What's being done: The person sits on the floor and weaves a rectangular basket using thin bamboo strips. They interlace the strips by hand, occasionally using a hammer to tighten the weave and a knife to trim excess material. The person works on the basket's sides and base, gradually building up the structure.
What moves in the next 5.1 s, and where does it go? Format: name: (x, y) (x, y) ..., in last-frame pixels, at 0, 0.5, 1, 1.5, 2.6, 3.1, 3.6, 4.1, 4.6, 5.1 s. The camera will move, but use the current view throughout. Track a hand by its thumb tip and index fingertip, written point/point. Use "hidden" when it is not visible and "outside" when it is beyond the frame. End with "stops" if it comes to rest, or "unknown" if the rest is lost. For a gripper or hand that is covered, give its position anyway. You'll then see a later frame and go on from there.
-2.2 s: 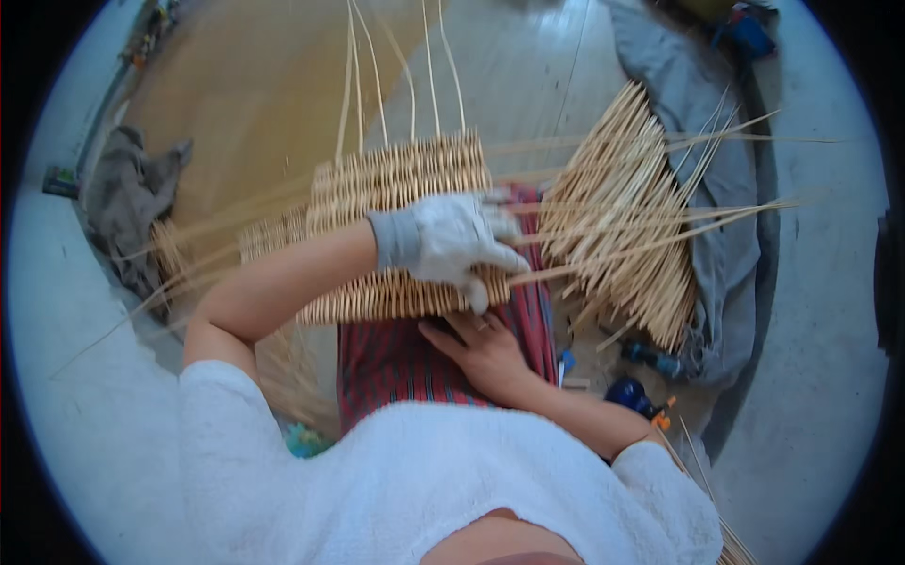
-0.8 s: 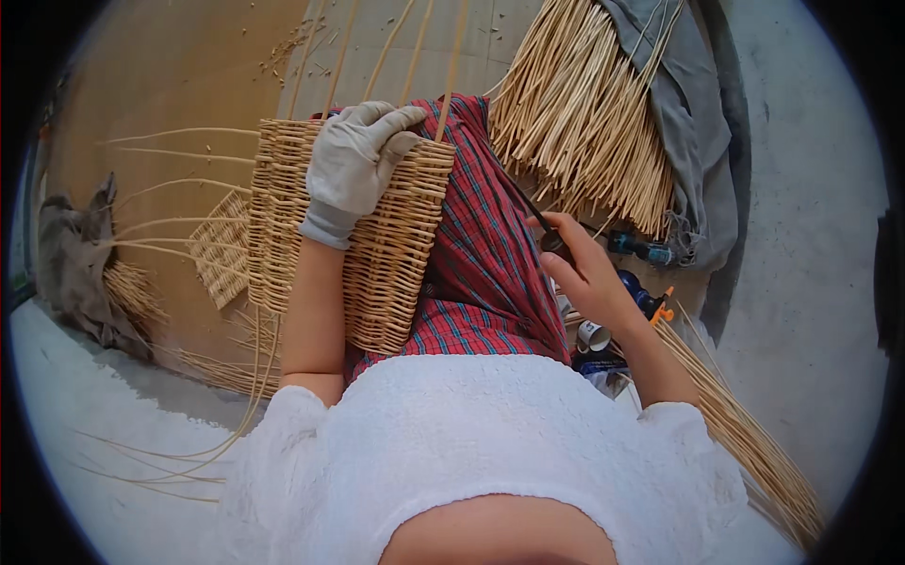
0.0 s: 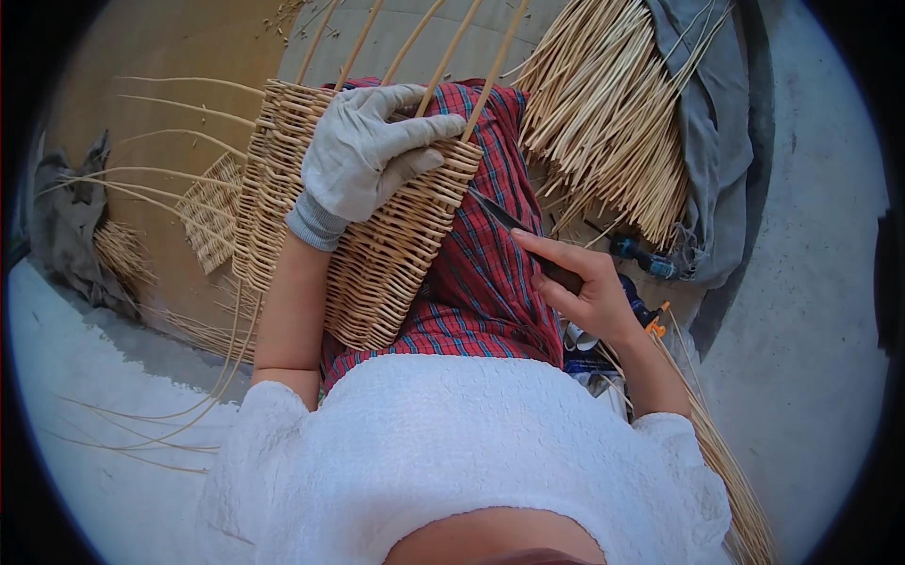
rectangular woven basket base with spokes: (349, 212) (358, 206) (364, 193) (366, 192) (366, 216) (375, 207) (353, 220) (347, 220) (347, 212) (350, 223)
wooden-handled knife: (530, 243) (534, 232) (533, 218) (536, 214) (532, 218) (532, 218) (532, 218) (532, 218) (532, 218) (528, 198)
long thin bamboo strip: hidden hidden hidden hidden hidden (592, 160) (713, 204) (684, 290) (658, 297) (676, 194)
left hand: (434, 157)/(453, 116) (442, 169)/(471, 102) (445, 166)/(480, 106) (457, 173)/(489, 110) (400, 93)/(391, 82) (409, 84)/(406, 79) (424, 94)/(435, 66) (449, 168)/(487, 141) (464, 162)/(484, 134) (452, 139)/(480, 128)
right hand: (547, 284)/(520, 237) (554, 253)/(519, 228) (550, 260)/(514, 216) (559, 242)/(516, 206) (537, 238)/(538, 228) (554, 201)/(565, 196) (679, 198)/(685, 189) (581, 230)/(593, 230) (552, 213)/(529, 195) (527, 183)/(491, 171)

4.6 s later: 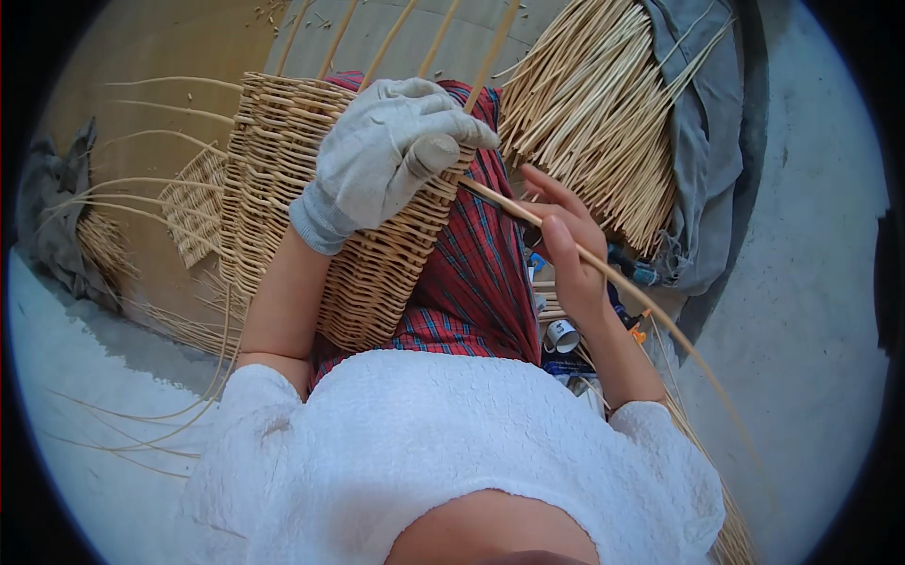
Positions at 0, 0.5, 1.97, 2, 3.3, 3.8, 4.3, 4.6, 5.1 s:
rectangular woven basket base with spokes: (338, 206) (341, 217) (343, 221) (343, 221) (354, 217) (405, 195) (414, 201) (379, 220) (350, 218)
wooden-handled knife: (520, 216) (523, 199) (515, 283) (515, 282) (516, 271) (539, 237) stops
long thin bamboo strip: (651, 305) (673, 203) (648, 289) (647, 287) (642, 307) (670, 208) (670, 230) (669, 245) (672, 256)
long thin bamboo strip: hidden hidden hidden hidden hidden hidden (587, 211) (617, 307) (638, 302)
left hand: (466, 160)/(483, 132) (454, 134)/(479, 126) (482, 176)/(496, 122) (483, 175)/(496, 122) (488, 177)/(501, 148) (475, 75)/(471, 69) (463, 98)/(472, 88) (484, 105)/(500, 98) (493, 125)/(492, 100)
right hand: (548, 217)/(525, 197) (524, 184)/(486, 170) (533, 320)/(509, 276) (534, 320)/(507, 277) (512, 288)/(475, 246) (530, 234)/(532, 224) (577, 222)/(583, 224) (644, 313)/(642, 296) (575, 241)/(590, 252)

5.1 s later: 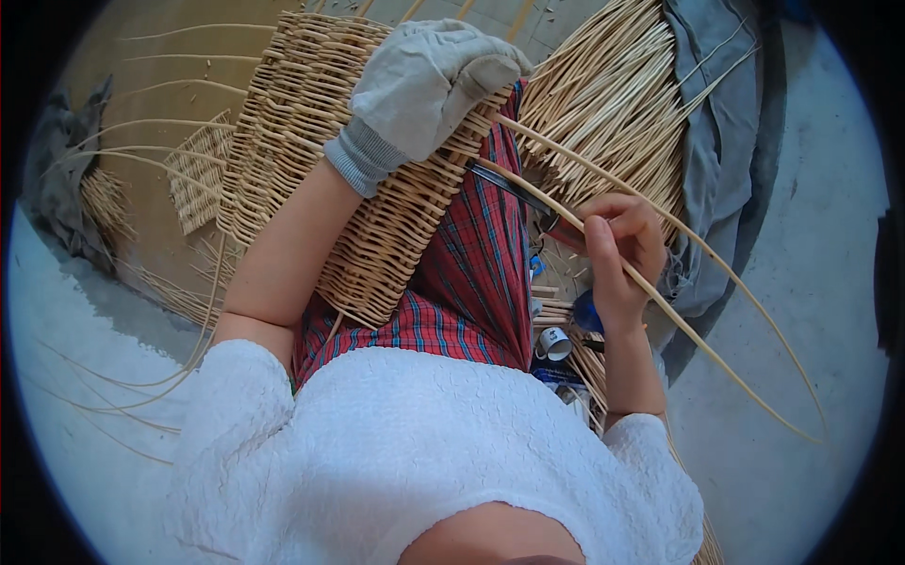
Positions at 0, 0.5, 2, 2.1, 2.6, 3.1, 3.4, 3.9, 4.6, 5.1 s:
rectangular woven basket base with spokes: (351, 162) (346, 162) (364, 190) (367, 190) (366, 192) (371, 164) (370, 164) (413, 193) (406, 186) (385, 185)
wooden-handled knife: (546, 216) (546, 216) (538, 295) (535, 294) (528, 280) (510, 261) (502, 254) (541, 275) stops
long thin bamboo strip: (693, 237) (688, 251) (693, 287) (692, 285) (684, 275) (676, 275) (683, 275) (713, 256) (695, 261) (698, 287)
long thin bamboo strip: (651, 291) (645, 283) (613, 278) (625, 284) (616, 281) (601, 270) (613, 279) (651, 275) (638, 288) (636, 301)
long thin bamboo strip: hidden hidden hidden hidden hidden hidden hidden hidden (590, 230) (670, 342)
left hand: (517, 78)/(516, 64) (529, 107)/(530, 80) (531, 101)/(536, 100) (534, 98)/(537, 98) (537, 104)/(541, 97) (575, 91)/(541, 97) (561, 82)/(528, 99) (568, 45)/(515, 71) (536, 48)/(503, 78) (571, 91)/(536, 96)
right hand: (588, 220)/(603, 233) (584, 219)/(569, 204) (535, 331)/(535, 279) (531, 325)/(522, 273) (538, 308)/(514, 269) (518, 286)/(494, 248) (508, 279)/(482, 244) (544, 231)/(522, 221) (578, 238)/(580, 233) (571, 284)/(589, 281)

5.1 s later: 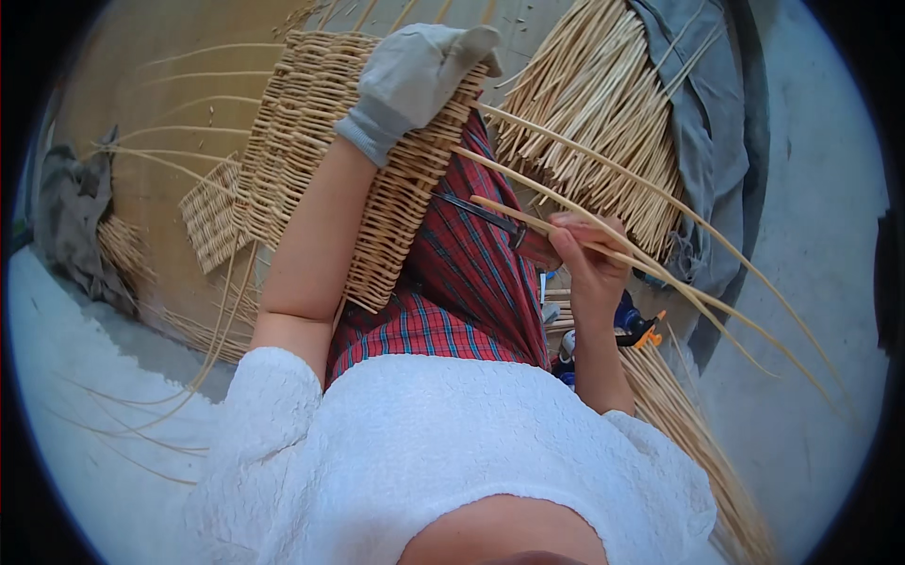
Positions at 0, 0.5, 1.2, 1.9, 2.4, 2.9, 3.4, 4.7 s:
rectangular woven basket base with spokes: (353, 158) (349, 164) (338, 162) (350, 174) (350, 179) (339, 173) (343, 168) (390, 139)
wooden-handled knife: (518, 233) (518, 233) (504, 221) (521, 293) (497, 285) (490, 271) (479, 261) (538, 257)
long thin bamboo strip: (686, 212) (680, 212) (682, 201) (691, 243) (680, 231) (666, 220) (682, 232) (592, 78)
long thin bamboo strip: (622, 240) (612, 240) (597, 228) (626, 260) (618, 251) (594, 244) (610, 253) (661, 208)
long thin bamboo strip: (672, 282) (641, 272) (657, 248) (632, 296) (631, 292) (611, 289) (627, 300) (669, 240)
left hand: (497, 41)/(482, 63) (503, 46)/(484, 62) (492, 10)/(479, 53) (520, 41)/(490, 62) (523, 36)/(487, 63) (528, 20)/(477, 62) (530, 20)/(481, 64) (382, 298)/(402, 186)
right hand: (552, 236)/(569, 230) (532, 223)/(508, 215) (497, 210)/(477, 196) (523, 316)/(508, 270) (503, 309)/(476, 271) (498, 303)/(466, 258) (491, 285)/(455, 248) (512, 219)/(493, 211)

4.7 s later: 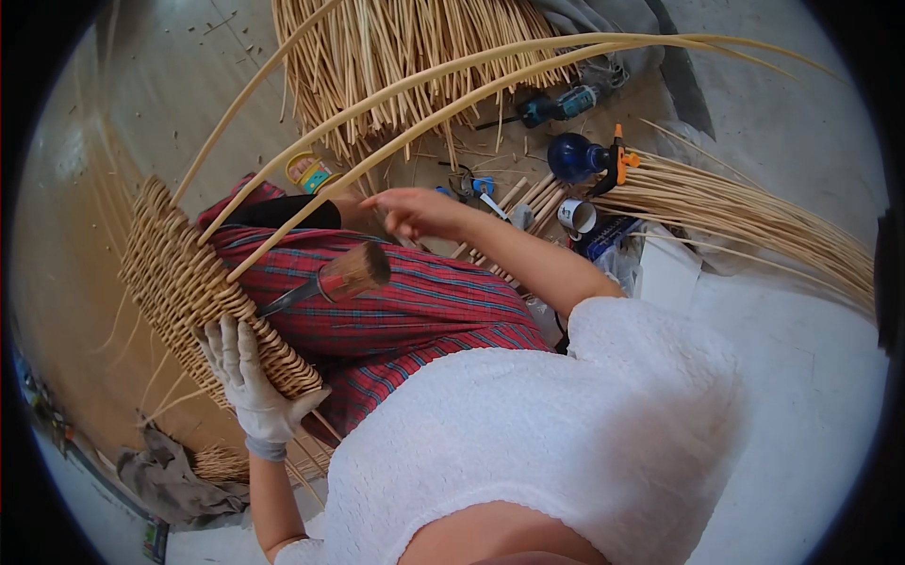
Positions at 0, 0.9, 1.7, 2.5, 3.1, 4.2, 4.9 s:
rectangular woven basket base with spokes: (209, 304) (210, 305) (216, 338) (220, 337) (214, 319) (218, 317) (203, 311)
wooden-handled knife: (321, 285) (321, 285) (321, 285) (321, 285) (321, 285) (369, 199) (369, 295)
long thin bamboo strip: (271, 64) (285, 58) (342, 58) (285, 116) (398, 24) (396, 28) (343, 1)
long thin bamboo strip: (474, 59) (490, 57) (356, 149) (322, 189) (399, 138) (407, 137) (371, 97)
long thin bamboo strip: (516, 76) (544, 67) (439, 173) (397, 220) (480, 162) (492, 168) (439, 131)
long thin bamboo strip: hidden (495, 134) (436, 424) (495, 216) (522, 202) (504, 234) (465, 207)
left hand: (326, 384)/(242, 324) (332, 382)/(244, 314) (345, 377)/(259, 311) (337, 396)/(259, 320) (328, 370)/(255, 313) (329, 360)/(242, 302) (314, 356)/(229, 290)
right hand: (386, 202)/(372, 208) (504, 174)/(488, 171) (364, 386)/(366, 411) (419, 242)/(428, 222) (425, 239)/(434, 220) (388, 223)/(381, 198) (420, 300)/(349, 293)

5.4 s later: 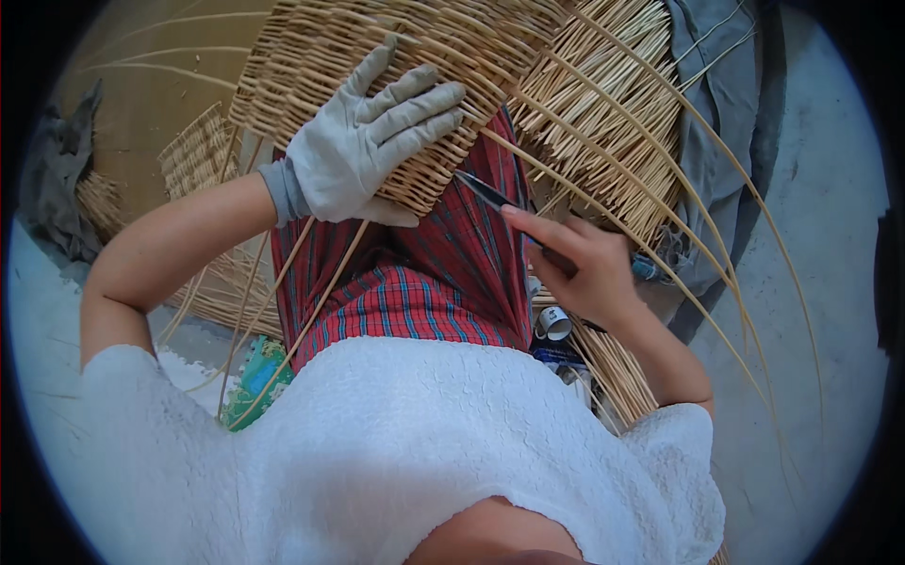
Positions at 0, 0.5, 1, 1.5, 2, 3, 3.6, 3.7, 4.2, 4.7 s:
rectangular woven basket base with spokes: (393, 78) (378, 72) (389, 60) (391, 59) (394, 58) (398, 83) (383, 77) stops
wooden-handled knife: (529, 229) (510, 199) (505, 201) (502, 215) (502, 215) (523, 204) (513, 193) (513, 198) (571, 244) (572, 223)
long thin bamboo strip: (740, 169) (748, 111) (706, 104) (679, 77) (650, 52) (737, 163) (764, 197) (757, 200) (747, 186) (764, 197)
long thin bamboo strip: (693, 195) (696, 138) (686, 162) (686, 164) (687, 165) (687, 185) (702, 201) (695, 198) (692, 187) (711, 181)
long thin bamboo strip: (693, 237) (704, 192) (688, 197) (688, 200) (688, 202) (690, 239) (710, 251) (713, 262) (700, 246) (722, 240)
long thin bamboo strip: (662, 266) (684, 235) (649, 240) (652, 248) (654, 255) (660, 278) (669, 282) (671, 286) (680, 290) (671, 254)
long thin bamboo strip: hidden hidden hidden hidden (630, 257) (660, 226) (680, 252) (683, 265) (679, 264) (668, 273)
left hand: (403, 214)/(459, 111) (404, 217)/(440, 98) (394, 222)/(425, 96) unknown
right hand: (542, 252)/(510, 211) (527, 233)/(494, 186) (507, 224)/(456, 183) (529, 189)/(546, 183) (611, 262)/(607, 250) (532, 180)/(490, 177) (505, 181)/(480, 155) (496, 202)/(480, 153) (567, 232)/(559, 207) (571, 221)/(554, 186)

